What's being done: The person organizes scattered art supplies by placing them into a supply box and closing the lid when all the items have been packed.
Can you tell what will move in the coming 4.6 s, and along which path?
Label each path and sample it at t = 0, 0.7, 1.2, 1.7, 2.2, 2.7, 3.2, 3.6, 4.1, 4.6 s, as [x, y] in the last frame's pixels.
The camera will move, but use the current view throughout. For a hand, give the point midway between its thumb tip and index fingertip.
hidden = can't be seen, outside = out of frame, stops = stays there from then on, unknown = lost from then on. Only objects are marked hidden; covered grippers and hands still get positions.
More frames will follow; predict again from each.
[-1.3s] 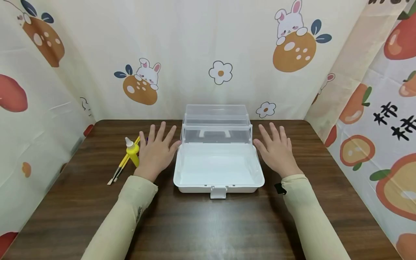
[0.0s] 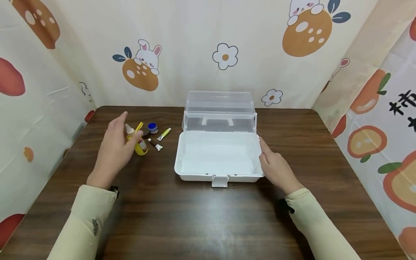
yellow squeeze bottle: [138, 143] [142, 139] [160, 137] [182, 139] [198, 149] [204, 158] [218, 160] [224, 163] [222, 164] [213, 161]
left hand: [130, 121] [137, 138] [156, 134] [181, 137] [198, 148] [205, 159] [217, 162] [218, 166] [229, 159] [195, 130]

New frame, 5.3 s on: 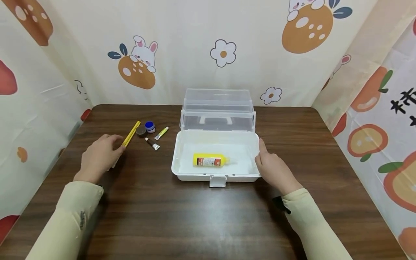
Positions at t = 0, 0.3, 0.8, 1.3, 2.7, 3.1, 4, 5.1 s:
wide yellow paintbrush: [129, 135] [128, 137] [129, 136] [129, 137] [162, 122] [195, 120] [213, 126] [216, 129]
left hand: [122, 144] [120, 146] [122, 145] [121, 146] [153, 129] [184, 126] [204, 126] [186, 110]

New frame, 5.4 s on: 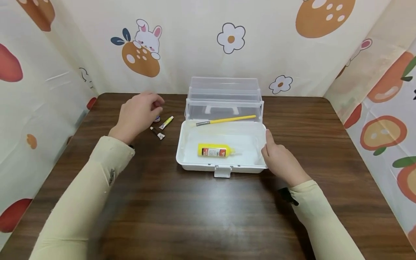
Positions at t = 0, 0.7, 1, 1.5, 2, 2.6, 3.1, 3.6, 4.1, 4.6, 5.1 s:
thin yellow paintbrush: hidden [136, 131] [137, 128] [139, 113] [173, 107] [215, 117] [230, 122] [231, 124] [232, 123] [224, 125] [224, 125]
left hand: [160, 106] [132, 135] [130, 136] [132, 123] [164, 113] [202, 122] [219, 123] [221, 126] [222, 125] [196, 103] [155, 126]

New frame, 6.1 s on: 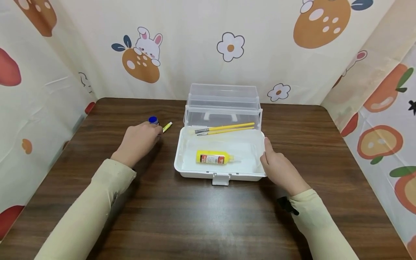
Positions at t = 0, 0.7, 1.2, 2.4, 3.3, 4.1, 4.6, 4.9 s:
brown paint tube: hidden [178, 107] [199, 93] [202, 105] stops
yellow paint tube: [167, 127] [167, 127] [167, 127] [167, 127] [168, 126] [176, 106] [200, 98] [210, 98]
left hand: [158, 136] [180, 106] [204, 96] [193, 95] [166, 125] [175, 107] [199, 99] [209, 100]

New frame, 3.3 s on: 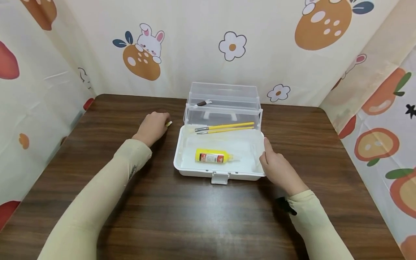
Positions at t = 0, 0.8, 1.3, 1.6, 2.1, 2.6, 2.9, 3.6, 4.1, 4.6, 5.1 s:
yellow paint tube: [168, 124] [177, 104] [201, 97] [211, 97] [228, 102] [234, 104] [230, 105] stops
brown paint pot: hidden hidden hidden hidden [145, 124] [145, 124] [145, 124] [145, 122] [144, 121] [145, 116] [157, 105]
left hand: [166, 123] [176, 105] [200, 98] [210, 99] [226, 101] [232, 103] [230, 101] [150, 107] [145, 121] [146, 115] [159, 103]

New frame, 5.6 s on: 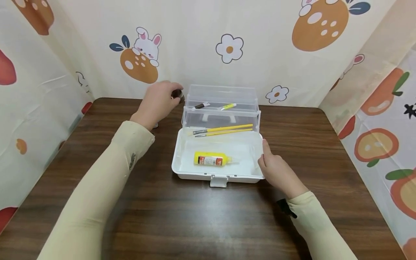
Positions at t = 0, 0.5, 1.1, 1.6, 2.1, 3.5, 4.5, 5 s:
brown paint pot: [177, 95] [195, 87] [205, 88] stops
blue paint pot: [152, 123] [152, 123] [152, 123] [152, 123] [152, 123] [159, 109] [195, 85] [218, 85]
left hand: [180, 92] [197, 86] [206, 86] [203, 76] [155, 109] [162, 107] [198, 83] [221, 85]

